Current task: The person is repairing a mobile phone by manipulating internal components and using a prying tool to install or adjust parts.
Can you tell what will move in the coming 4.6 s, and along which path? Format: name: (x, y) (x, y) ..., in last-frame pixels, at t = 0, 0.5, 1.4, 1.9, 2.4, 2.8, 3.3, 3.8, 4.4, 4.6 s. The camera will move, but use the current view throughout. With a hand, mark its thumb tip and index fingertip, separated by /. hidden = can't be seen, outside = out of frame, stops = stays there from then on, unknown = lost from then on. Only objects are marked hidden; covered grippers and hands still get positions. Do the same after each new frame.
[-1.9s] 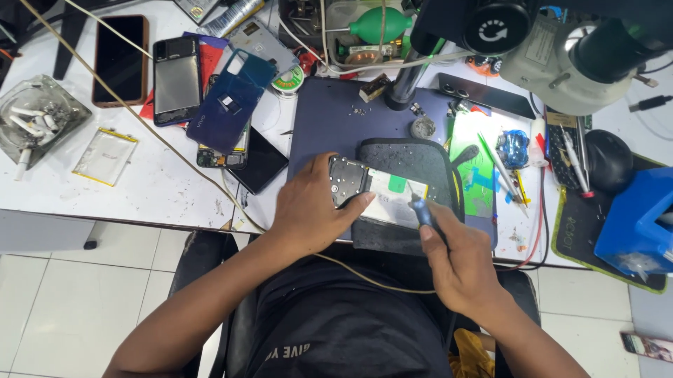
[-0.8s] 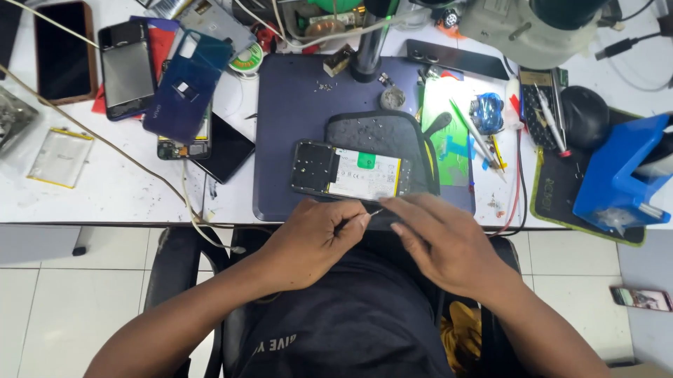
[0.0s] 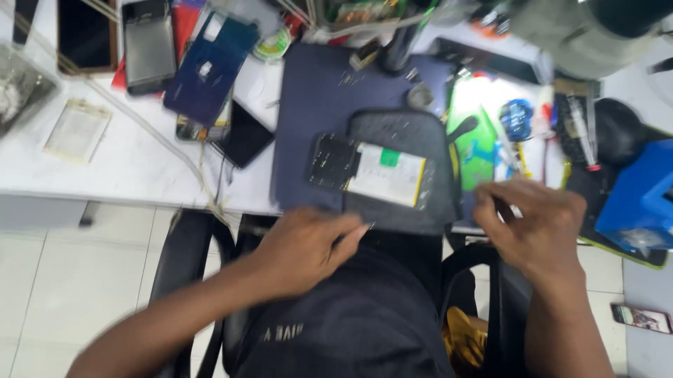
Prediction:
opened phone with white battery: (371, 171) (371, 171) (371, 171) (371, 171) (371, 171) (371, 171) (362, 178) (342, 175) stops
blue corded rotary tool: (339, 237) (326, 222) (346, 230) (367, 249) (408, 239) (448, 229) (457, 192) (412, 193) (404, 184) (405, 185)
left hand: (362, 232)/(347, 249) (347, 213)/(338, 236) (366, 221)/(347, 246) (384, 245)/(363, 258) (406, 188)/(428, 209) (417, 177)/(389, 130) (360, 188)/(322, 156) (340, 185)/(314, 159) (346, 198)/(316, 163) (347, 198)/(317, 163)
right hand: (480, 187)/(476, 194) (365, 143)/(362, 143) (397, 222)/(389, 209) (408, 233)/(411, 243) (434, 234)/(427, 188) (455, 223)/(445, 217) (458, 196)/(450, 160) (410, 199)/(415, 171) (403, 191)/(409, 164) (403, 191)/(410, 165)

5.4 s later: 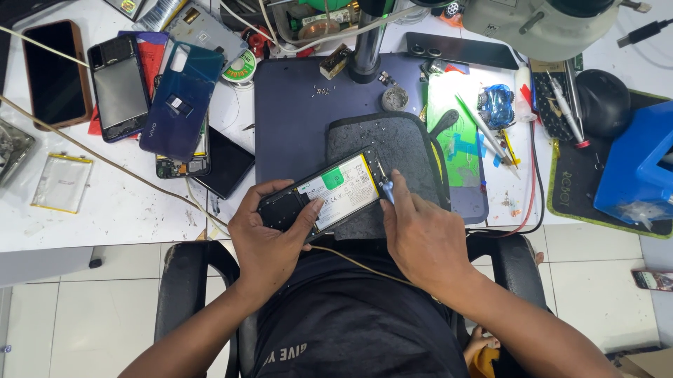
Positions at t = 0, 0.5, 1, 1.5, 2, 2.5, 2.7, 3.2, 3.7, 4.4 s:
opened phone with white battery: (323, 192) (322, 194) (322, 195) (328, 158) (322, 120) (311, 141) (312, 145) (314, 148) stops
blue corded rotary tool: (389, 193) (387, 190) (384, 189) (420, 218) (434, 200) (407, 194) stops
left hand: (327, 214)/(295, 184) (326, 214)/(295, 185) (326, 212)/(295, 183) (322, 167)/(282, 126) (355, 135)/(341, 120) (346, 150)/(326, 131) (343, 149)/(322, 128) (344, 149)/(323, 128) (345, 150)/(325, 128) (348, 154)/(331, 134)
right hand: (388, 202)/(393, 174) (384, 197)/(391, 169) (381, 199)/(384, 167) (422, 175)/(403, 165) (429, 186)/(417, 155) (405, 198)/(398, 166) (406, 196)/(400, 164) (404, 194)/(401, 165) (403, 196)/(400, 166) (398, 195)/(395, 166)

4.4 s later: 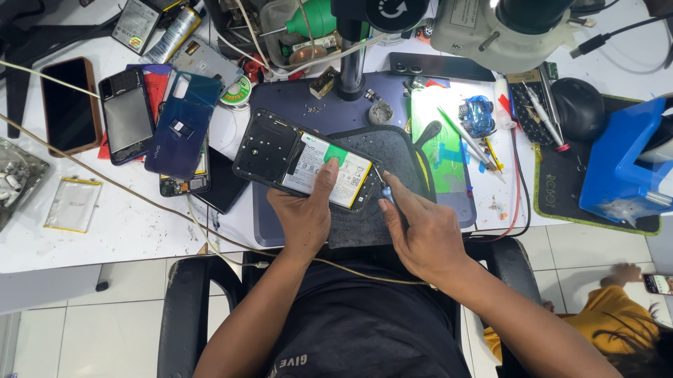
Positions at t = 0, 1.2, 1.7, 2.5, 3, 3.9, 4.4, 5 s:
opened phone with white battery: (307, 161) (343, 188) (343, 188) (346, 178) (300, 162) (300, 164) stops
blue corded rotary tool: (392, 200) (401, 224) (403, 219) (416, 208) (389, 212) stops
left hand: (337, 164)/(320, 146) (393, 196)/(397, 187) (358, 161)/(367, 175) (362, 183)/(321, 168) (317, 159)/(296, 142) (316, 167)/(293, 148) (319, 169)/(300, 152) (318, 168)/(301, 152)
right hand: (384, 200)/(381, 173) (398, 226)/(383, 211) (400, 220)/(388, 200) (413, 207)/(403, 180) (388, 217)/(378, 190) (382, 215)/(373, 192) stops

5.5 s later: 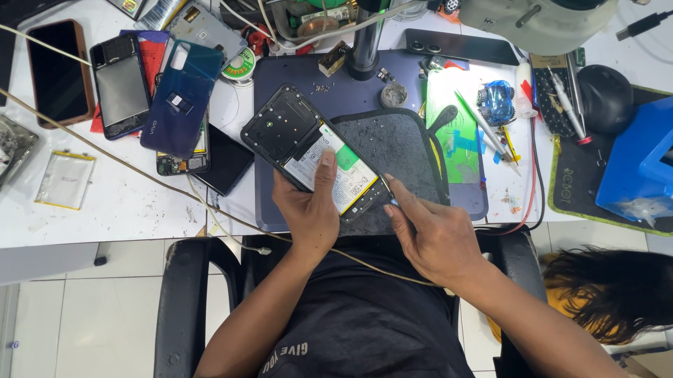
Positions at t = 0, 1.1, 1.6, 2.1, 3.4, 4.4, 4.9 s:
opened phone with white battery: (314, 153) (333, 153) (299, 169) (335, 165) (390, 172) (390, 172) (367, 167)
blue corded rotary tool: (396, 205) (406, 193) hidden hidden (367, 275) (465, 226) (481, 221)
left hand: (330, 155)/(311, 137) (343, 150)/(330, 141) (297, 192)/(315, 152) (339, 171)/(309, 165) (457, 267)/(440, 283) (400, 179)/(386, 162) (377, 167)/(354, 162)
right hand: (391, 207)/(385, 183) (402, 207)/(401, 169) unknown

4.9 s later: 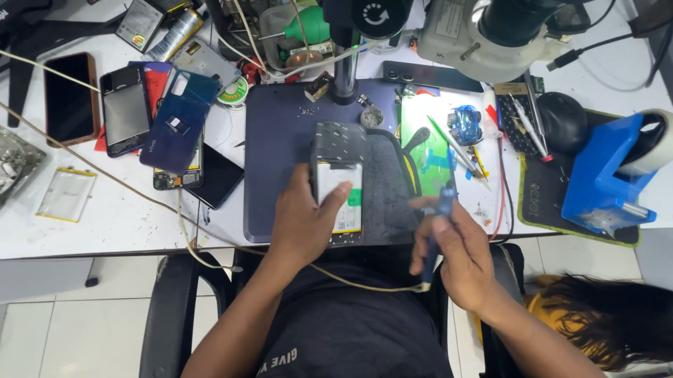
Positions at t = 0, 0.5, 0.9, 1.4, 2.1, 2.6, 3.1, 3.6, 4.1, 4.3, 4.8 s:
opened phone with white battery: (339, 184) (293, 170) (293, 174) stops
blue corded rotary tool: (439, 231) (378, 207) (373, 209) (371, 209) stops
left hand: (346, 183)/(327, 179) (308, 171)/(309, 169) (311, 179)/(304, 168) (312, 182)/(301, 167) stops
right hand: (438, 220)/(412, 207) (378, 214)/(369, 182) (372, 217)/(365, 185) (367, 216)/(362, 182) stops

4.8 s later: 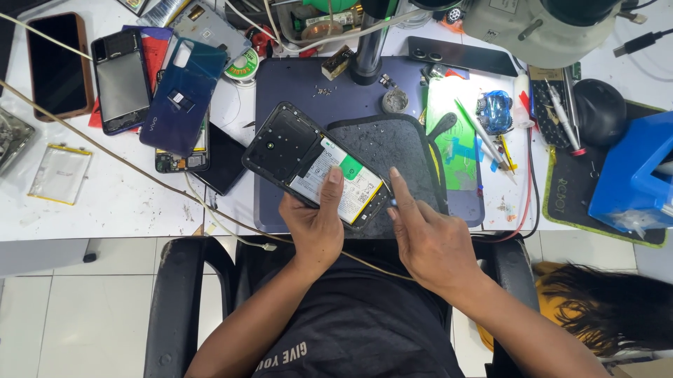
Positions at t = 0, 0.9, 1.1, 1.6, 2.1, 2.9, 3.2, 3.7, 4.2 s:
opened phone with white battery: (316, 166) (322, 169) (327, 172) (332, 174) (331, 172) (333, 173) stops
blue corded rotary tool: (394, 204) (390, 200) (390, 200) (389, 198) (383, 191) (377, 182) (375, 178) (372, 169) (370, 162)
left hand: (333, 170)/(321, 151) (346, 178)/(332, 156) (353, 180)/(340, 158) (366, 183)/(357, 166) (369, 185)/(361, 173) (365, 183)/(361, 173) (357, 182)/(360, 174) (359, 179)/(362, 177) (361, 181)/(365, 186)
right hand: (396, 211)/(390, 172) (390, 208)/(386, 168) (390, 207)/(386, 167) (391, 205)/(387, 164) (385, 199)/(379, 157) (379, 189)/(373, 148) (378, 185)/(373, 142) (374, 177)/(370, 134) (372, 170)/(368, 126)

